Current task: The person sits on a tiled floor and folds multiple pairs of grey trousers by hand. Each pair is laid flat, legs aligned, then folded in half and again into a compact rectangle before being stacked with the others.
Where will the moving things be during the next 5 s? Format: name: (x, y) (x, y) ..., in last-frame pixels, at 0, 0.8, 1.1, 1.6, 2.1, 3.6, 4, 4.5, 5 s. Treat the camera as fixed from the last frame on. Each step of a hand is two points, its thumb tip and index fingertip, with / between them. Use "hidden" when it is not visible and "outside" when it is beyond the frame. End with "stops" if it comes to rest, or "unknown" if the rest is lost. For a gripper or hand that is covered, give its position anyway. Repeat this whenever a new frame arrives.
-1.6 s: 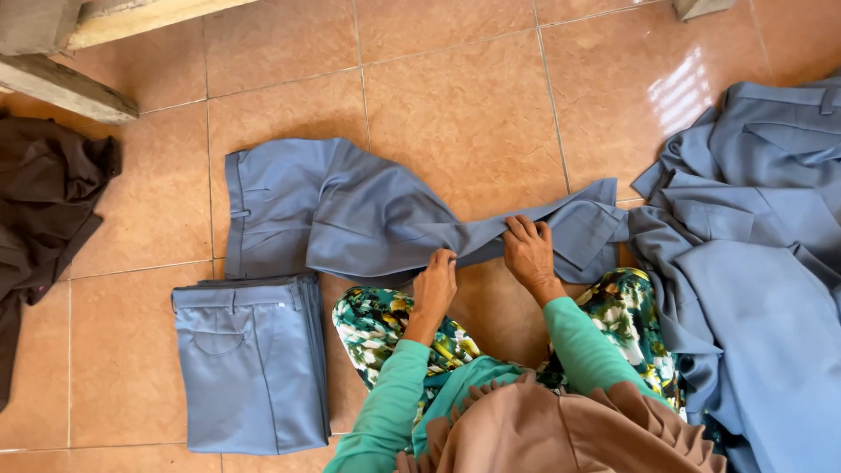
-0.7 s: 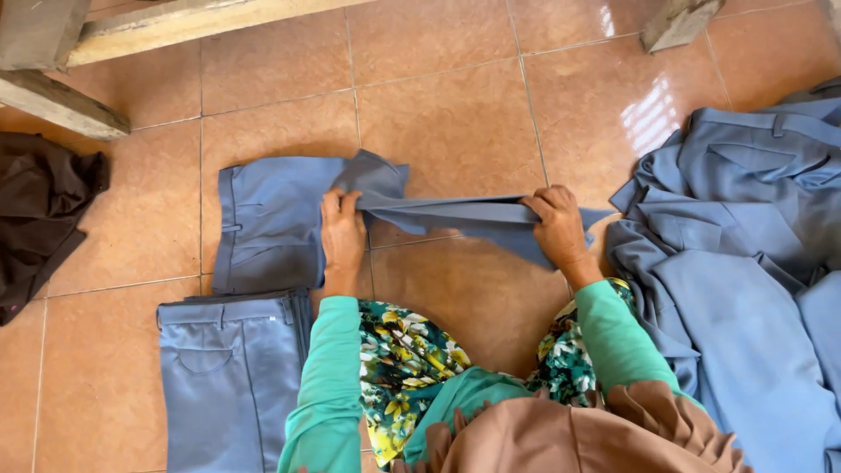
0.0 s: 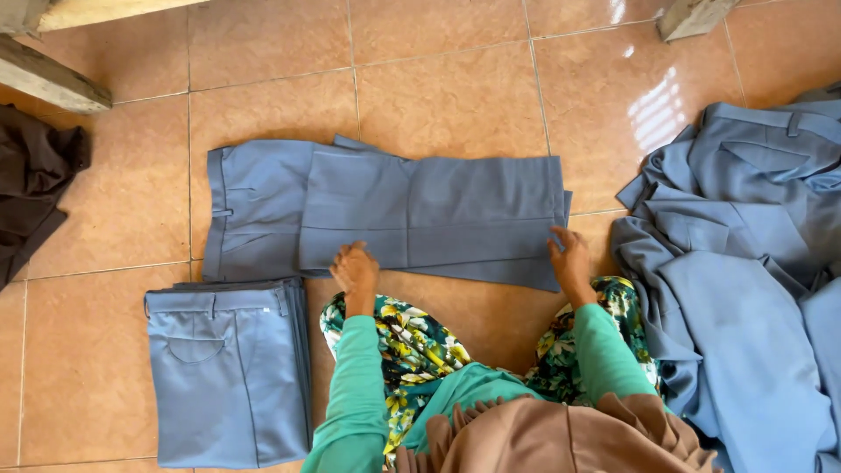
grey trousers: (388, 214) (390, 217) (386, 215) (387, 209) (399, 207) (392, 206) (391, 209) (394, 212) (426, 213)
left hand: (364, 258)/(367, 253) (412, 262)/(387, 255) (410, 262)/(389, 252) (396, 174)/(398, 164) (395, 156)/(387, 155) (397, 255)/(397, 254) (399, 263)/(400, 254) (396, 264)/(400, 249) (458, 252)/(451, 228)
right hand: (547, 243)/(549, 232) (557, 224)/(569, 225) (557, 269)/(573, 247) (557, 247)/(584, 230) (556, 243)/(583, 229) (546, 230)/(583, 224) (565, 223)/(571, 223) (545, 229)/(575, 229) (614, 208)/(614, 198)

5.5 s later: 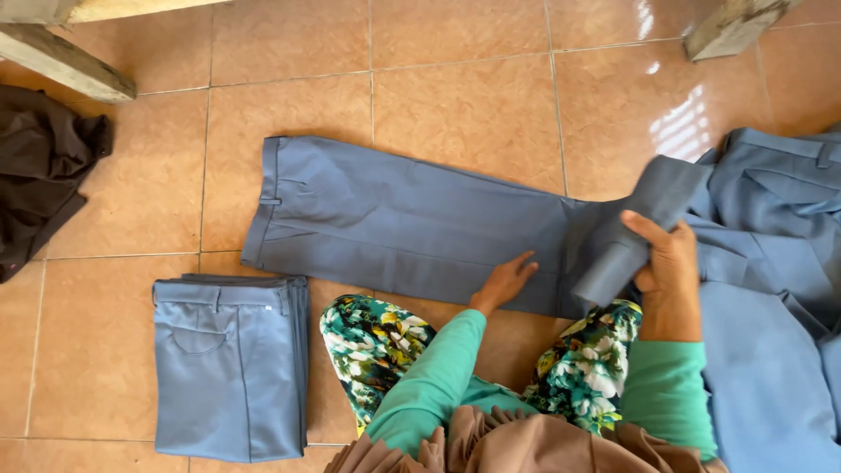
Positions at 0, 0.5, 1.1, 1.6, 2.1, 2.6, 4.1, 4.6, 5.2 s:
grey trousers: (473, 234) (413, 223) (411, 218) (409, 218) (413, 224) (472, 238) (478, 240) (482, 246) (490, 254)
left hand: (536, 265)/(532, 252) (421, 250)/(407, 241) (467, 244)/(464, 220) (468, 207)/(463, 185) (431, 275)/(413, 250) (496, 285)/(484, 267) (428, 251)/(409, 230) (419, 245)/(412, 224) (436, 264)/(409, 265)
right hand: (623, 213)/(643, 207) (501, 244)/(512, 231) (512, 238)/(525, 215) (520, 212)/(532, 191) (547, 268)/(573, 251) (615, 267)/(615, 266) (544, 275)/(564, 257) (548, 213)/(563, 195) (501, 344)/(516, 287)

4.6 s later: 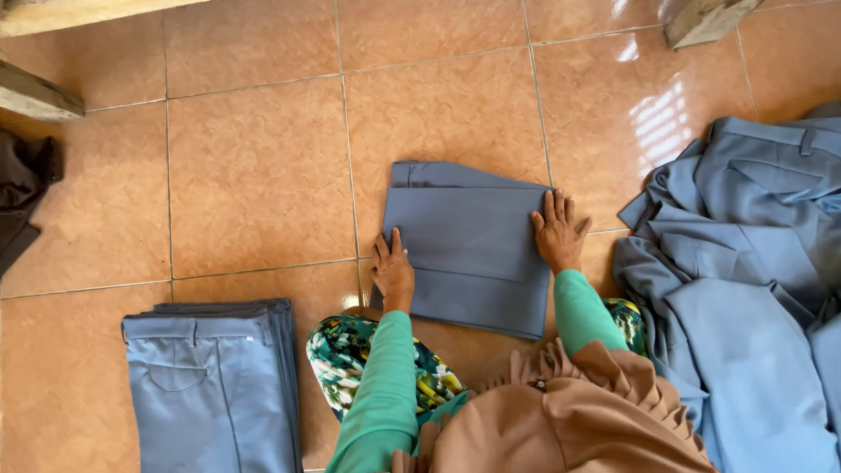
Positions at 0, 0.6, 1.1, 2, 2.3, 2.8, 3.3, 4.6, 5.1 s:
grey trousers: (468, 250) (483, 277) (414, 387) (463, 316) (446, 345) outside outside (326, 399) (326, 399)
left hand: (403, 253)/(394, 231) (422, 272)/(394, 273) (382, 315)/(359, 299) (470, 321)/(448, 313) (457, 352)/(434, 333) outside outside (332, 294)/(306, 276) (457, 268)/(441, 242)
right hand: (533, 212)/(547, 192) (494, 349)/(505, 290) (481, 350)/(484, 351) (510, 301)/(513, 299) (536, 256)/(541, 253) (268, 287)/(270, 261) (262, 351)/(279, 318) (346, 292)/(343, 260) (466, 269)/(481, 238)

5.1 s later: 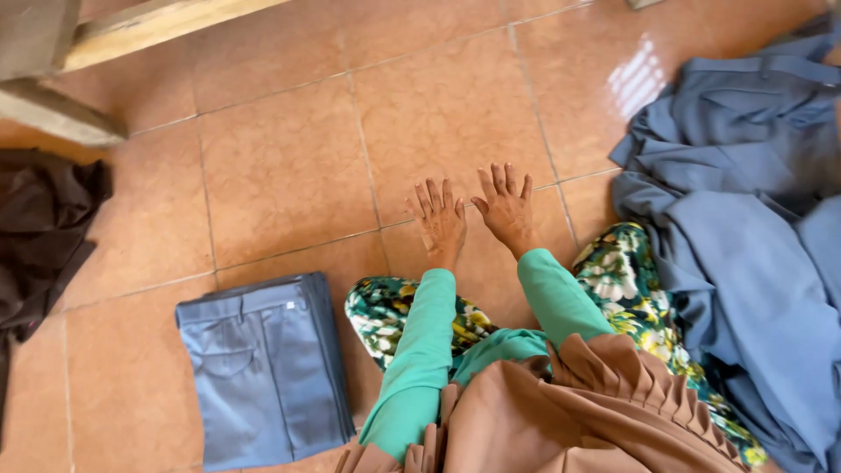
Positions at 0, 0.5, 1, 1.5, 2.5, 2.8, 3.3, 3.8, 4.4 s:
grey trousers: hidden outside outside outside outside outside (817, 192) (676, 168) (559, 166)
left hand: (462, 201)/(445, 179) (645, 189)/(648, 161) outside outside (722, 182)/(715, 184) (693, 171)/(692, 169) (632, 149)/(614, 158) (462, 186)/(457, 210) (427, 219)/(431, 234)
right hand: (470, 199)/(480, 170) (652, 190)/(679, 167) outside outside (808, 196)/(796, 186) (801, 166)/(790, 161) (674, 211)/(670, 205) (559, 214)/(551, 214) (526, 232)/(530, 228)

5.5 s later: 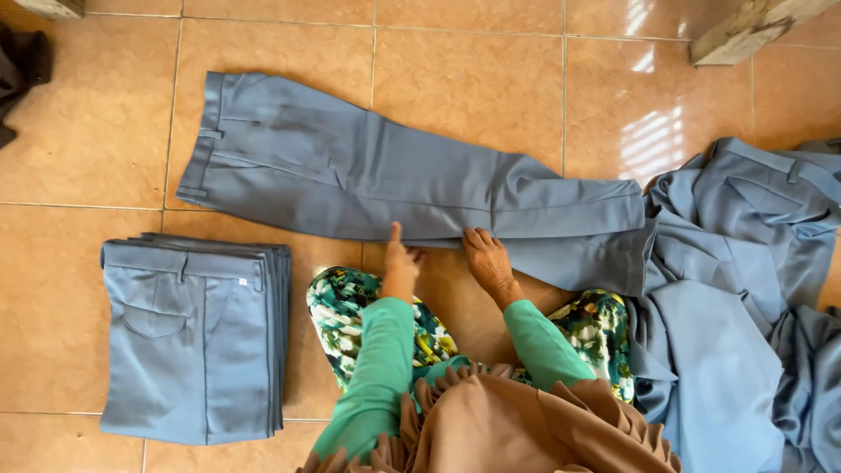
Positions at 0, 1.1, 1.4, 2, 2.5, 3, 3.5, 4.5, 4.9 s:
grey trousers: (414, 181) (377, 180) (378, 183) (424, 204) (486, 223) (465, 214) (409, 199) (532, 232) (491, 230)
left hand: (398, 218)/(398, 241) (349, 208)/(354, 220) (377, 210)/(359, 228) (447, 238)/(435, 258) (515, 263)/(487, 289) (538, 264)/(537, 268) (420, 231)/(411, 226) (530, 254)/(528, 252) (438, 237)/(422, 232)
right hand: (471, 243)/(465, 238) (496, 286)/(489, 282) (524, 256)/(556, 255) (631, 270)/(650, 259) (733, 257)/(787, 233) (615, 213)/(691, 162) (538, 232)/(556, 217) (605, 228)/(616, 213) (482, 276)/(484, 253)

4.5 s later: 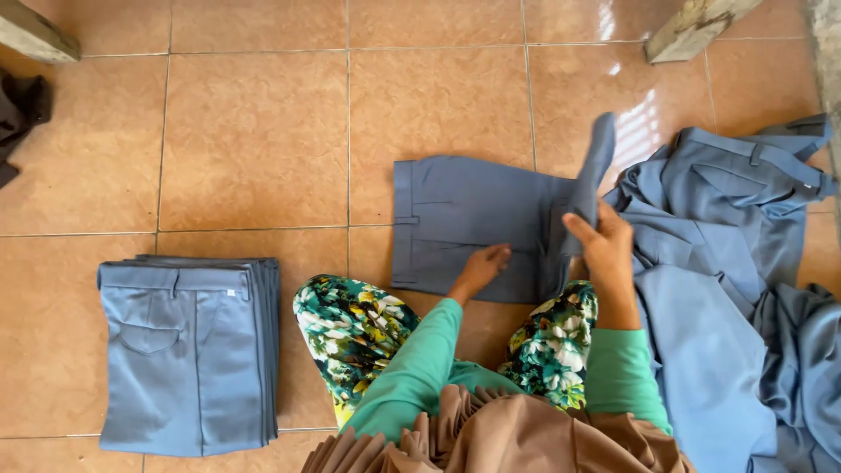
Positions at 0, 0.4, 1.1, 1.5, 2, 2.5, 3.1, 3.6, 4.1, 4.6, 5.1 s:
grey trousers: (506, 226) (470, 228) (458, 223) (455, 217) (455, 217) (452, 220) (461, 232) (430, 242) (463, 226) (446, 254) (278, 270)
left hand: (509, 249)/(509, 248) (421, 239)/(406, 236) (431, 242)/(422, 218) (428, 240)/(420, 216) (428, 239)/(420, 215) (421, 240)/(414, 217) (423, 256)/(396, 262) (435, 216)/(407, 199) (453, 277)/(444, 287) (438, 292)/(411, 275) (235, 352)/(219, 319)
right hand: (568, 212)/(577, 198) (461, 271)/(463, 249) (488, 236)/(493, 215) (442, 218)/(445, 194) (471, 209)/(480, 186) (483, 260)/(493, 232) (478, 308)/(488, 256) (458, 276)/(458, 286) (480, 271)/(483, 279) (506, 239)/(509, 241) (339, 186)/(347, 162)

